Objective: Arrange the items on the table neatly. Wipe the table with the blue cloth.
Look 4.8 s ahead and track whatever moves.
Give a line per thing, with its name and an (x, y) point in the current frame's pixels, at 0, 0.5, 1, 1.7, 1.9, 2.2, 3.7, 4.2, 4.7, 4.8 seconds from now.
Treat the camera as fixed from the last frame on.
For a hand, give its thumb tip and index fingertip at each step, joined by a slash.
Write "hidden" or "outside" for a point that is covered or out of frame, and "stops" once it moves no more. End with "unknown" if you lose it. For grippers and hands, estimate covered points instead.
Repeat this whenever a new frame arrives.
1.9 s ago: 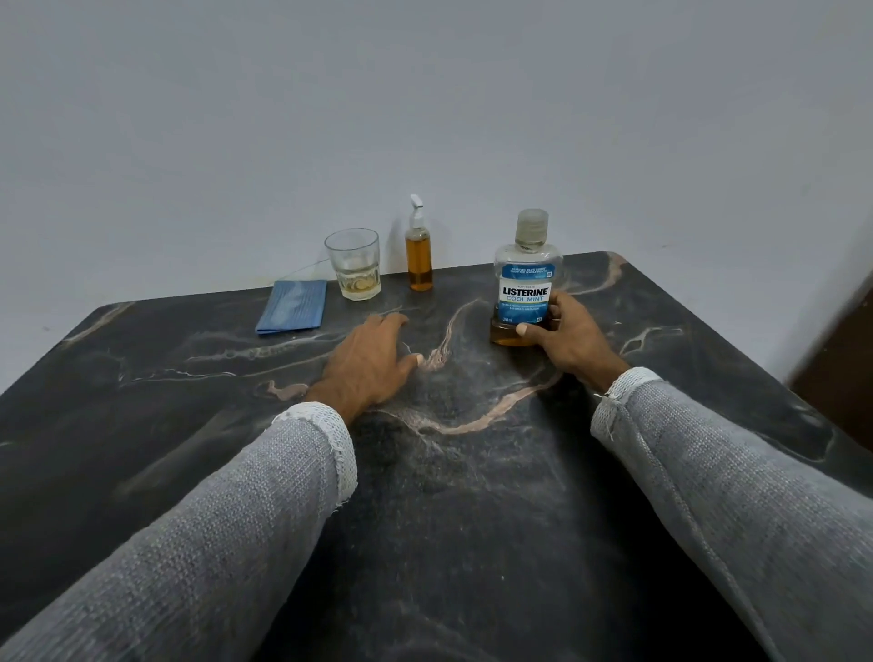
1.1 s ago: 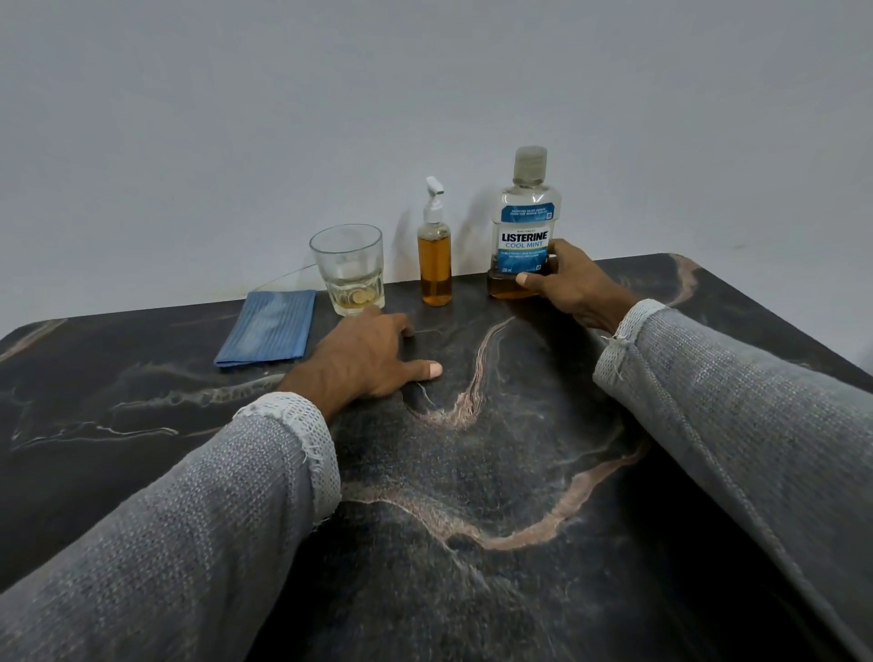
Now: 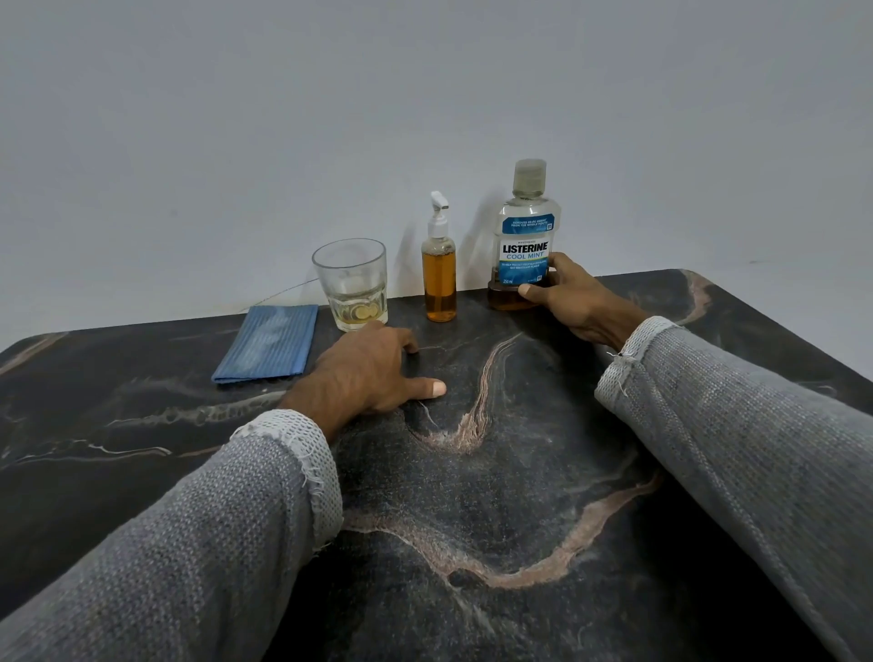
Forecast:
folded blue cloth: (269, 343) (269, 343) (269, 343) (269, 343) (269, 343) (264, 342) (422, 558) outside (437, 554) (417, 530)
left hand: (446, 387)/(416, 346) (446, 388)/(416, 345) (445, 385)/(416, 344) (264, 436)/(257, 405) (248, 465)/(234, 427) (247, 467)/(239, 416) outside/(231, 627) outside/(247, 645) outside/(241, 623) outside/(219, 613)
right hand: (520, 292)/(528, 263) (520, 294)/(527, 263) (523, 278)/(544, 257) (372, 374)/(380, 341) (291, 377)/(297, 353) (272, 374)/(282, 358) (473, 607)/(484, 573) outside/(473, 609) (394, 603)/(408, 500) (367, 572)/(385, 480)

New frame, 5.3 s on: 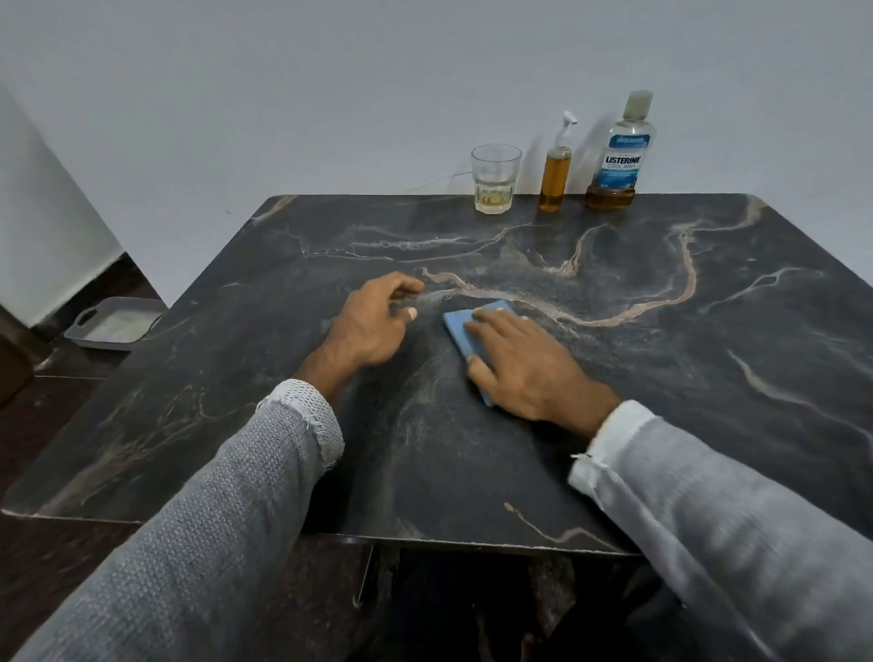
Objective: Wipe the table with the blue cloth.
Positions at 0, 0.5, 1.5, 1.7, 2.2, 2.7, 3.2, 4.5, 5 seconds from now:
folded blue cloth: (486, 347) (461, 295) (598, 322) (636, 362) (655, 303) (686, 322) (594, 291) (608, 257) (515, 250)
left hand: (411, 310)/(420, 286) (400, 305)/(409, 280) (528, 372)/(517, 313) (546, 379)/(535, 320) (544, 381)/(538, 311) (545, 382)/(540, 307) (546, 383)/(541, 309) (514, 299)/(516, 267) (500, 306)/(514, 285)
right hand: (469, 358)/(472, 328) (433, 295)/(440, 266) (572, 321)/(571, 291) (613, 363)/(604, 325) (622, 299)/(625, 273) (663, 317)/(662, 293) (571, 289)/(571, 263) (589, 256)/(595, 241) (498, 249)/(499, 232)

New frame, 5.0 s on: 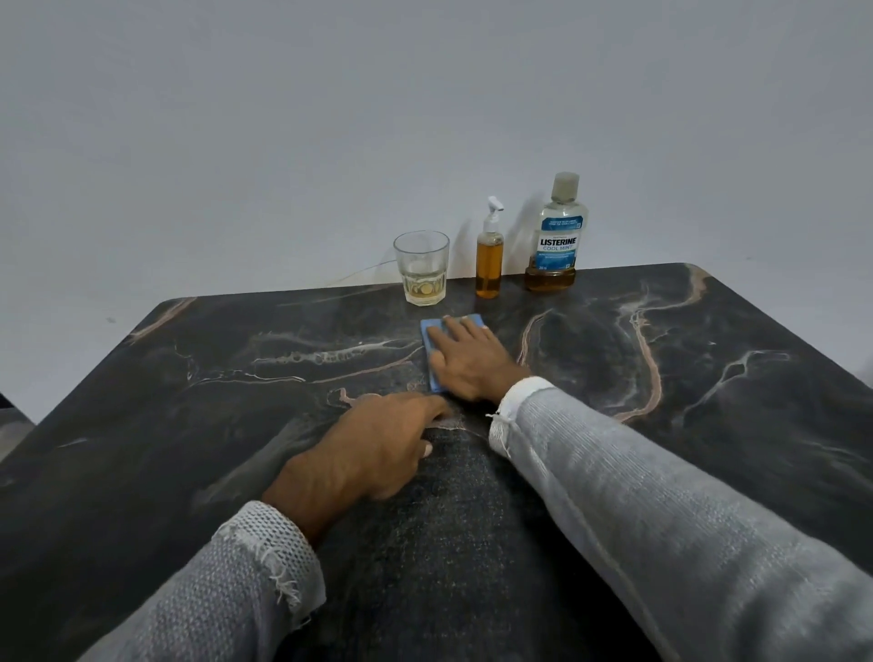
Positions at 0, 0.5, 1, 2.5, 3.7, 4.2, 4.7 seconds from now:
folded blue cloth: (453, 349) (514, 411) (439, 542) (470, 383) (370, 395) (394, 361) (367, 308)
left hand: (436, 440)/(452, 406) (401, 475)/(420, 438) (335, 487)/(357, 437) (395, 498)/(389, 426) (356, 482)/(352, 453) (326, 441)/(322, 387) (337, 423)/(340, 360)
right hand: (433, 351)/(433, 327) (497, 414)/(492, 378) (398, 568)/(390, 488) (442, 388)/(446, 352) (339, 404)/(352, 365) (367, 363)/(380, 337) (344, 308)/(357, 297)

